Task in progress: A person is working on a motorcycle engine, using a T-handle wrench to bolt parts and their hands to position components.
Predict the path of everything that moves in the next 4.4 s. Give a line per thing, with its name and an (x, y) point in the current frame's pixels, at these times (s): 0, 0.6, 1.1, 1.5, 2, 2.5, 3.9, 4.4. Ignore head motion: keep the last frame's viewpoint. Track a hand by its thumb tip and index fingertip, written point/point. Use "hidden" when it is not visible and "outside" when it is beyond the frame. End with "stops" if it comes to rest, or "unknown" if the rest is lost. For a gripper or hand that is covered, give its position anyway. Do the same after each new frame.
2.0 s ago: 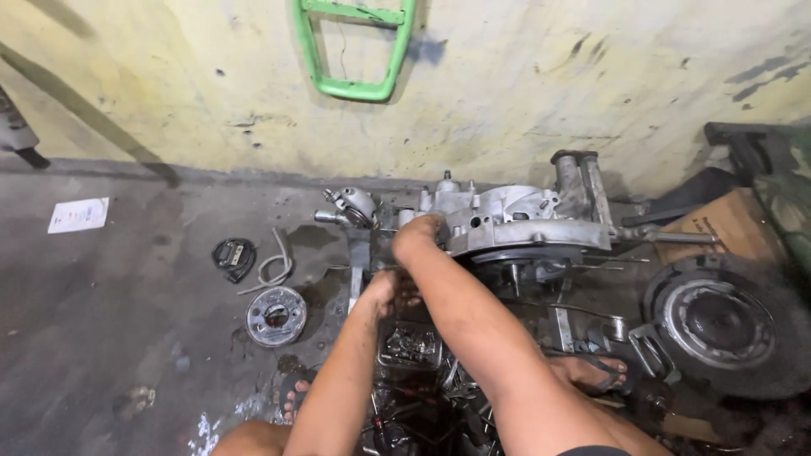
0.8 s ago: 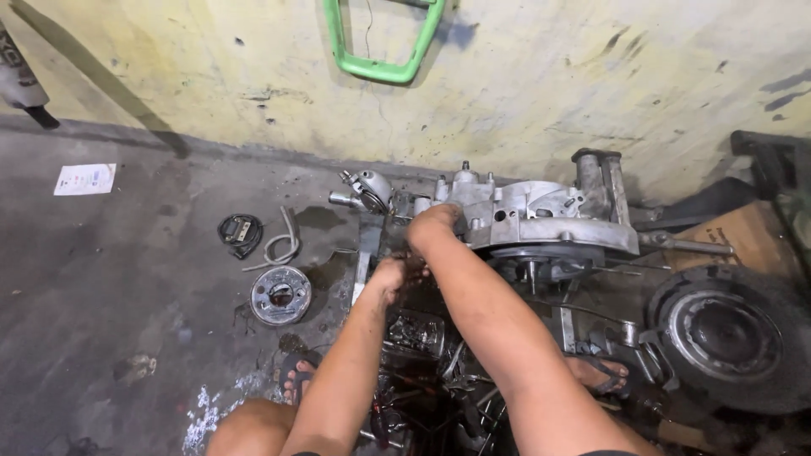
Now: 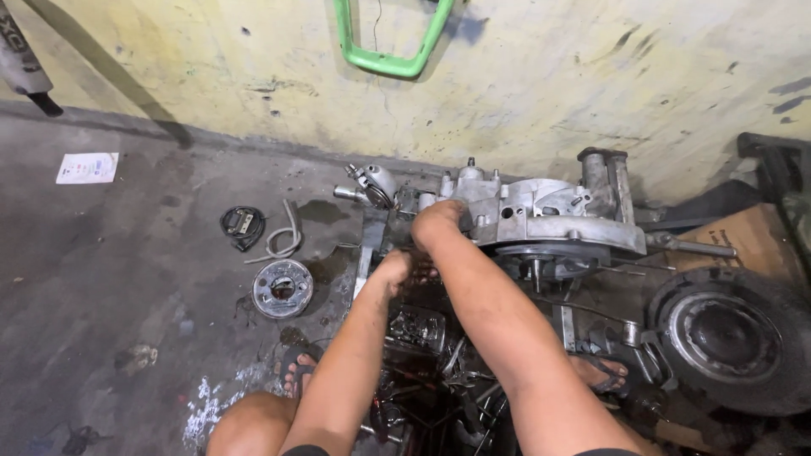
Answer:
left hand: (428, 257)/(435, 257) (432, 254)/(434, 256) (433, 258)/(430, 258) (431, 254)/(434, 259) (428, 263)/(432, 279) (421, 260)/(430, 265) (429, 259)/(431, 265) (424, 261)/(423, 267)
right hand: (428, 244)/(431, 225) (430, 239)/(435, 214) (434, 238)/(440, 209) (437, 242)/(446, 210) (428, 236)/(436, 225) (428, 248)/(434, 229) (430, 243)/(435, 232) (437, 239)/(442, 233)

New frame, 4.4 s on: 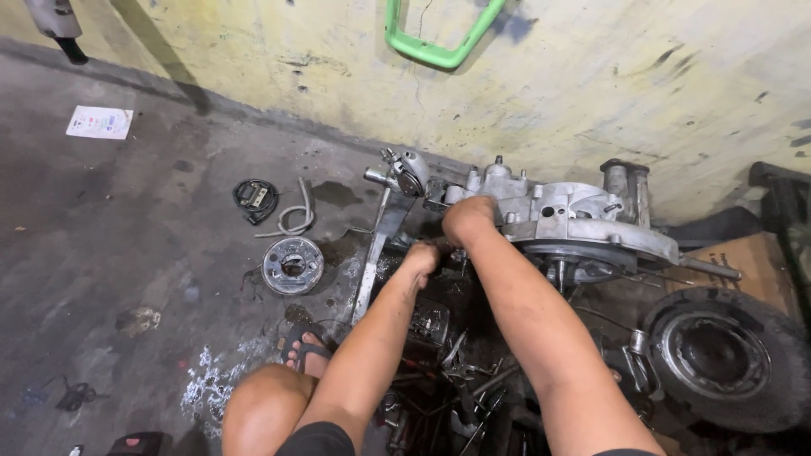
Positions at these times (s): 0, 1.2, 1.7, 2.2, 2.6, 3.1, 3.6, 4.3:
left hand: (448, 250)/(444, 257) (458, 267)/(451, 262) (439, 261)/(431, 247) (441, 239)/(460, 250) (445, 234)/(462, 242) (450, 234)/(467, 240) (461, 232)/(478, 238) (468, 230)/(484, 236)
right hand: (463, 230)/(467, 225) (442, 245)/(451, 236) (440, 254)/(439, 249) (480, 273)/(481, 278) (490, 269)/(495, 272) (488, 270)/(477, 275) stops

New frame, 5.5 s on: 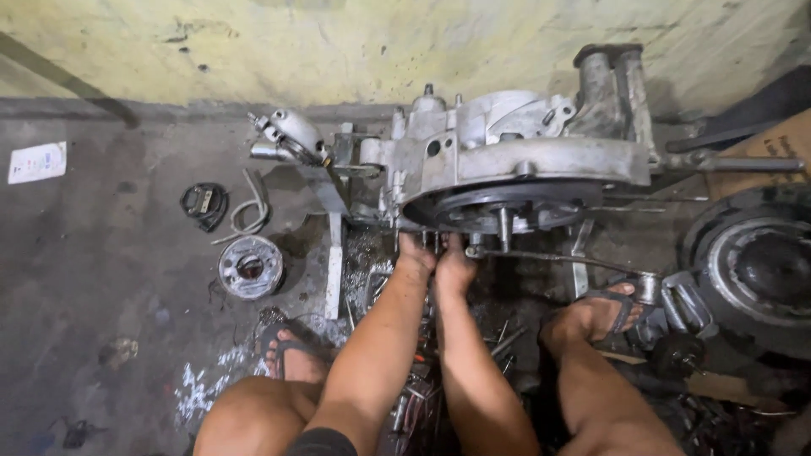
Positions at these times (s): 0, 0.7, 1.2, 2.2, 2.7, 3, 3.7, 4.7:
steel T-handle socket wrench: hidden hidden outside outside outside outside (404, 448) (414, 437)
left hand: (421, 188)/(447, 191) (388, 236)/(417, 241) (432, 305)/(439, 308) (396, 301)/(416, 309) (376, 321)/(400, 331) (391, 317)/(413, 329) (408, 319)/(420, 320) (450, 335)/(455, 319)
right hand: (450, 231)/(446, 241) (410, 261)/(409, 263) (455, 322)/(457, 318) (474, 340)/(476, 335) (432, 438)/(433, 436) (432, 434)/(437, 437) (429, 406)/(415, 405) (437, 343)/(435, 350)

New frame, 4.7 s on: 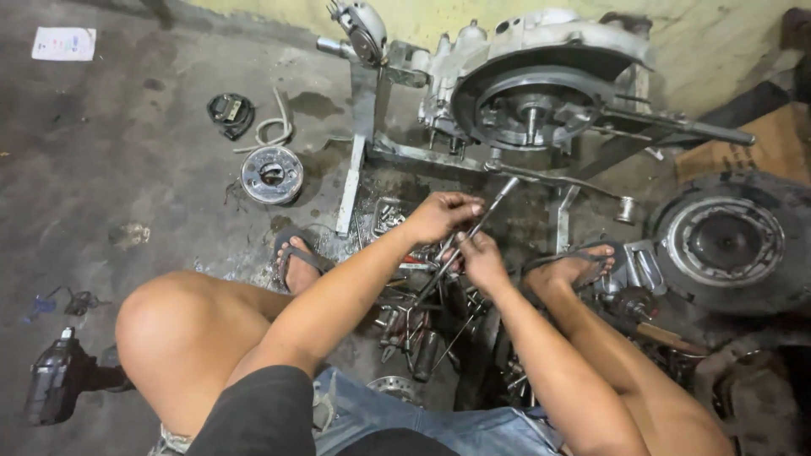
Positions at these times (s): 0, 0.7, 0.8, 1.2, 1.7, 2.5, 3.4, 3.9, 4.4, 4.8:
steel T-handle socket wrench: (461, 247) (443, 235) (443, 225) (457, 209) (467, 204) (468, 191) (456, 189) (453, 191) (446, 184) (443, 196)
left hand: (481, 208)/(483, 202) (453, 163)/(451, 172) (453, 159)/(451, 169) (474, 140)/(474, 155) (476, 128)/(479, 141) (448, 31)/(469, 37) (482, 64)/(481, 49) (481, 60)/(481, 49) (478, 60)/(477, 48) (464, 113)/(459, 141)
right hand: (457, 234)/(454, 241) (431, 221)/(426, 229) (430, 216)/(426, 226) (444, 209)/(440, 220) (453, 197)/(447, 209) (449, 190)/(446, 198) (449, 182)/(451, 190) (456, 176)/(450, 181) (463, 167)/(450, 163) (455, 172)/(456, 173)

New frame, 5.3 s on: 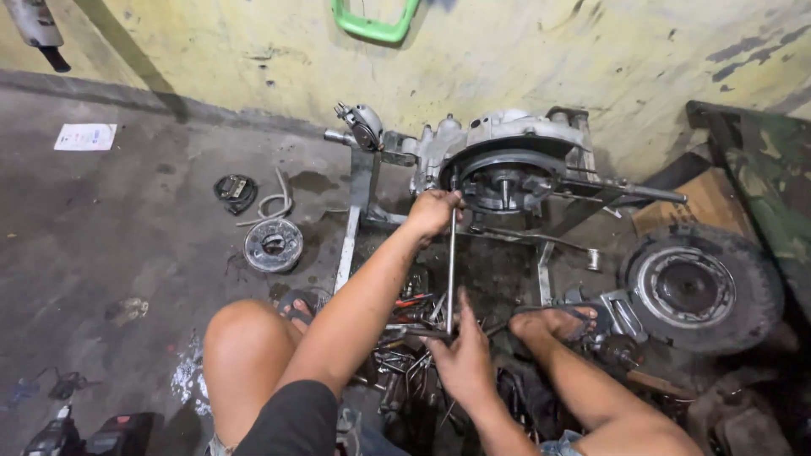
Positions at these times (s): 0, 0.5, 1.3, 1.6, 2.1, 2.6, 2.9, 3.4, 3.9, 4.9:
left hand: (460, 192)/(464, 207) (457, 203)/(465, 226) (457, 210)/(466, 229) (460, 217)/(464, 232) (459, 217)/(465, 234) (463, 223)/(463, 240) stops
right hand: (425, 336)/(461, 289) (463, 310)/(441, 305) (450, 310)/(455, 290) (443, 335)/(479, 312) (430, 340)/(441, 298) (456, 315)/(489, 307) (439, 354)/(404, 310) (441, 307)/(474, 285) (429, 353)/(432, 330) (391, 382)/(387, 354)

